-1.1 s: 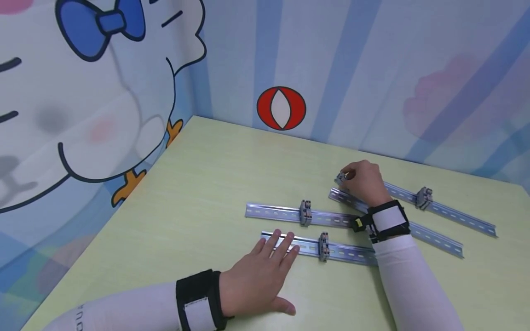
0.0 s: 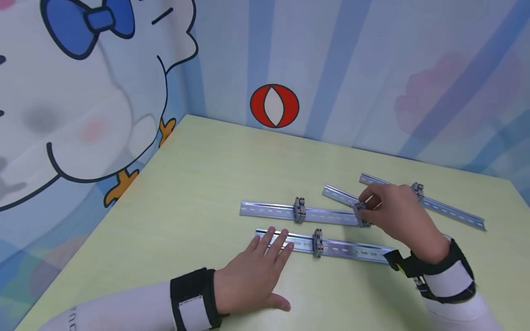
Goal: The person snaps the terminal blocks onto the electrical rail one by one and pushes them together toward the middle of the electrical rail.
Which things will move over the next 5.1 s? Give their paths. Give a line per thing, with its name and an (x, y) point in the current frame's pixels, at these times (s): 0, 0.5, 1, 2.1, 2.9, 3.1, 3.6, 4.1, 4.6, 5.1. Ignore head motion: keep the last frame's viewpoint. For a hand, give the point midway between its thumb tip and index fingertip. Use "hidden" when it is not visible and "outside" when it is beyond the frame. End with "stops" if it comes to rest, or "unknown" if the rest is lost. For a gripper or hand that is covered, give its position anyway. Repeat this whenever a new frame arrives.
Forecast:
small grey terminal block: (361, 214) (390, 249) (397, 254) (394, 251) (393, 251) (390, 251) (374, 249) (350, 245) (331, 243) (322, 241)
right hand: (351, 207) (375, 238) (386, 244) (381, 240) (387, 241) (384, 241) (368, 239) (347, 236) (329, 233) (319, 232)

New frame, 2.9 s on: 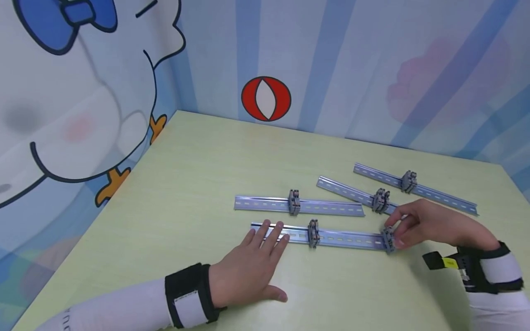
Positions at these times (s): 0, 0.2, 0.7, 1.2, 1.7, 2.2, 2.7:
small grey terminal block: (388, 240) (384, 240) (368, 239) (345, 236) (326, 235) (317, 233) (315, 234)
right hand: (381, 230) (378, 230) (363, 229) (341, 227) (323, 224) (313, 224) (311, 224)

